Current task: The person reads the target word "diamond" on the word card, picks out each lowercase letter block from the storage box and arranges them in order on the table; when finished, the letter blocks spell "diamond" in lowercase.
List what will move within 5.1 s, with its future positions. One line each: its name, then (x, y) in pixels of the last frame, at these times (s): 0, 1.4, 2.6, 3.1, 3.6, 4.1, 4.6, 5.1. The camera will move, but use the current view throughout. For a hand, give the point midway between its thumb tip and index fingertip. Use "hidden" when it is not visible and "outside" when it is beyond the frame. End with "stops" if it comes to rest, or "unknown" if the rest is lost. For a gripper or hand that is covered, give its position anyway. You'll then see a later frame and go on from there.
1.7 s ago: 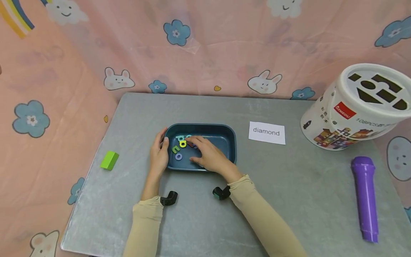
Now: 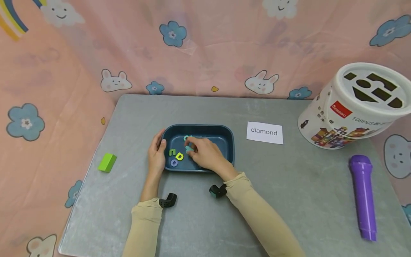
teal letter d block: (189, 149) (244, 160) hidden (245, 159) stops
dark red letter i block: (188, 148) (188, 148) (188, 148) (188, 148) (189, 151) (191, 150) (213, 146) (251, 139)
right hand: (193, 149) (251, 158) (219, 148) (192, 151) (195, 155) (196, 150) (217, 146) (255, 140)

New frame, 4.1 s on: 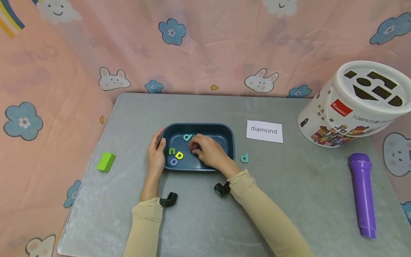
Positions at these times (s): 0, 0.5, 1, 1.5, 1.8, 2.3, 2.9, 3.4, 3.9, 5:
dark red letter i block: (191, 150) (213, 145) (251, 138) (251, 155) stops
right hand: (196, 149) (218, 145) (255, 139) (257, 154) (256, 156) (256, 152) (212, 151) (187, 156) (183, 155) (189, 154)

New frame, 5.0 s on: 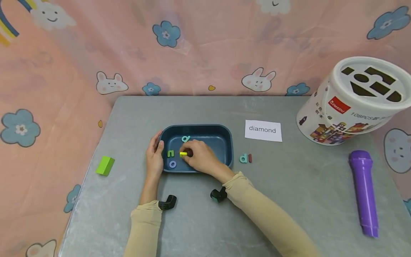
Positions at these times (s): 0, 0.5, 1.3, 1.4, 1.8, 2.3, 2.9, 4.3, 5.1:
yellow letter a block: (184, 153) (213, 142) (256, 153) (257, 156) stops
purple letter m block: (196, 146) (196, 146) (196, 146) (196, 146) (196, 146) (196, 146) (196, 146) (197, 150) (211, 138)
right hand: (187, 155) (217, 142) (261, 152) (261, 154) (261, 157) (256, 149) (210, 149) (202, 151) (213, 140)

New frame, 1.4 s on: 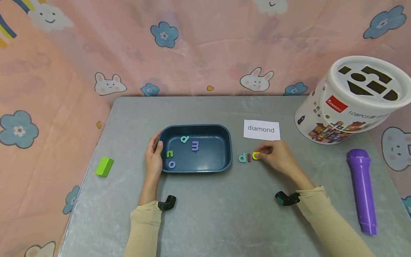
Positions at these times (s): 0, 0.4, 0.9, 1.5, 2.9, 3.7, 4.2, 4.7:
purple letter m block: (195, 146) (195, 146) (195, 146) (195, 146) (196, 151) (210, 138) (250, 138) (266, 152)
right hand: (260, 154) (260, 156) (255, 149) (209, 149) (201, 151) (212, 140) (255, 135) (274, 149)

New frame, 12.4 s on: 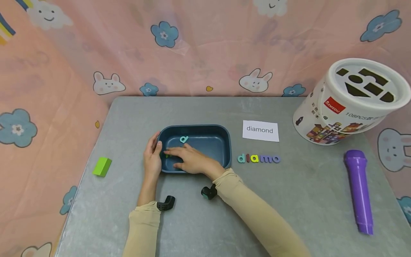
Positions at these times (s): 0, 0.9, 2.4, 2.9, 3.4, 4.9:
green letter n block: (168, 155) (184, 149) (280, 139) (285, 151) (286, 161) hidden
right hand: (174, 159) (186, 154) (280, 139) (290, 146) (291, 154) (268, 142)

